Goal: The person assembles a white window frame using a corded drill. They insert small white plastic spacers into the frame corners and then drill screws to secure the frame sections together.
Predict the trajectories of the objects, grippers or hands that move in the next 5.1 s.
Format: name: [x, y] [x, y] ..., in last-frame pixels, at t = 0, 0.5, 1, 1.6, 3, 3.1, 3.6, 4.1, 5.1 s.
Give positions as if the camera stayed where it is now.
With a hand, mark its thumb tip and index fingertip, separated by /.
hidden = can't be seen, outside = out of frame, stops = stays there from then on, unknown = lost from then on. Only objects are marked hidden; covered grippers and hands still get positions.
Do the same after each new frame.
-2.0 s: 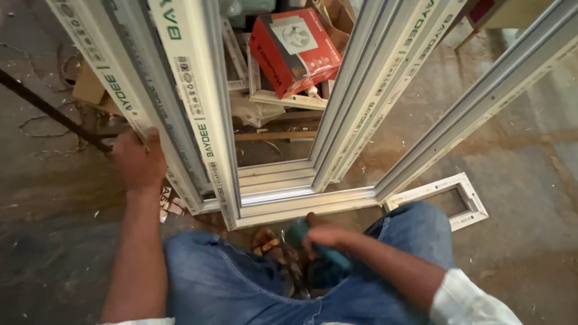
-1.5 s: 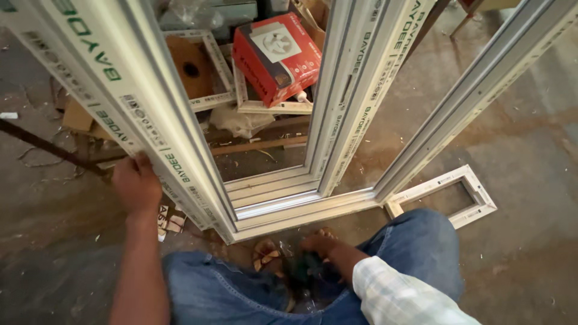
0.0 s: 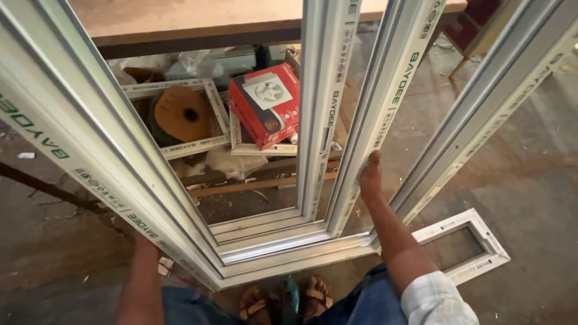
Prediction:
white window frame with metal track: [379, 122] [385, 134] [361, 182] stops
white window sash: [312, 113] [312, 113] [312, 113] [312, 113] [316, 130] [320, 130] [320, 126] [321, 134] [321, 134]
white window sash: [331, 116] [331, 116] [331, 116] [331, 116] [331, 116] [331, 116] [337, 132] [355, 124] [344, 140]
left hand: [147, 191]/[158, 185] [161, 190]/[174, 185] [160, 196]/[173, 193] [161, 201]/[174, 199] [178, 180]/[191, 177] [160, 181]/[163, 178] [150, 185]/[134, 181] [165, 188]/[166, 185] [187, 179]/[172, 180]
right hand: [380, 142]/[357, 142] [401, 144]/[379, 134] [418, 164]/[447, 157] [440, 170]/[429, 168] unknown

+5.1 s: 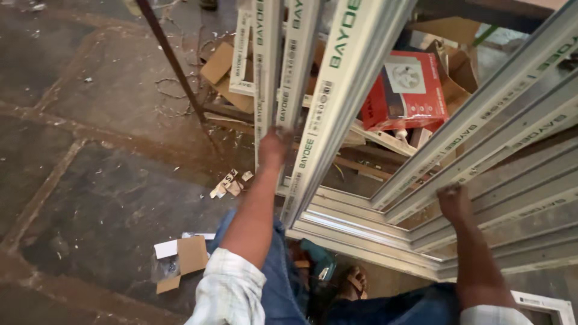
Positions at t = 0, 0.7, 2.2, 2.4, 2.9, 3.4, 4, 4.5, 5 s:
white window sash: [479, 161] [452, 172] stops
white plastic window latch: hidden [219, 280] [219, 280] [219, 280] [219, 280] [219, 280] [219, 280] [230, 271] [201, 251]
left hand: [294, 128]/[279, 123] [196, 167]/[202, 164] [179, 253]/[174, 258] [183, 255]/[179, 259] [152, 245]/[162, 248] [160, 255]/[168, 246] [225, 276]/[218, 277] [235, 272]/[234, 271] [214, 251]/[215, 245]
right hand: [430, 179]/[446, 175] [411, 223]/[420, 219] [388, 259]/[396, 254] [382, 255]/[390, 248] [380, 249]/[388, 244] [378, 245]/[386, 239] [383, 246]/[391, 241] [390, 256]/[399, 250] [379, 239]/[384, 237]

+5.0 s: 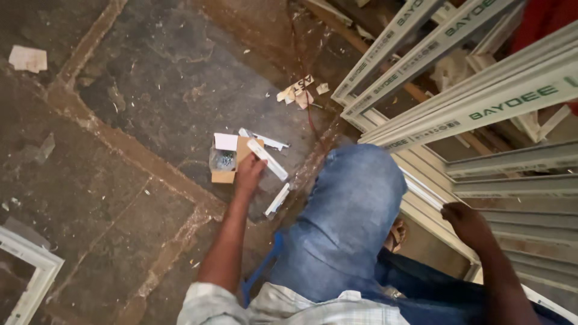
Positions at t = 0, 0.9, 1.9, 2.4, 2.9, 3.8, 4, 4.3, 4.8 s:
white plastic window latch: [267, 159] [452, 222] outside outside outside outside outside outside outside
clear plastic sleeve: [267, 159] [413, 202] [557, 243] [568, 281] [573, 248] outside outside outside hidden
left hand: [268, 158]/[269, 152] [393, 184]/[383, 186] outside outside outside outside outside outside [234, 134]/[216, 127]
right hand: [440, 207]/[443, 205] [415, 224]/[412, 207] [479, 243]/[476, 207] [526, 277]/[481, 225] [506, 258]/[478, 237] [546, 259]/[539, 212] [523, 238]/[527, 210] [574, 240]/[563, 232] outside

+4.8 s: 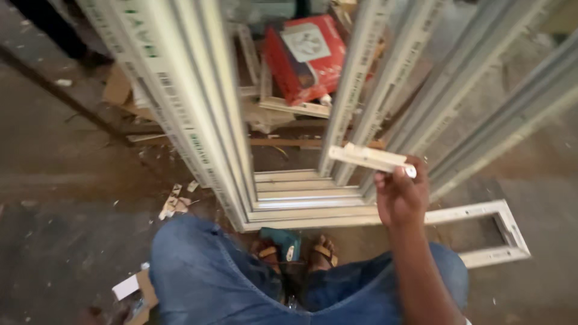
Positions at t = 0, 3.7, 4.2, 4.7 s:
white plastic window latch: hidden hidden [214, 295] [223, 287]
left hand: [119, 275]/[103, 281] [159, 122]/[159, 125] outside [241, 293]/[232, 296]

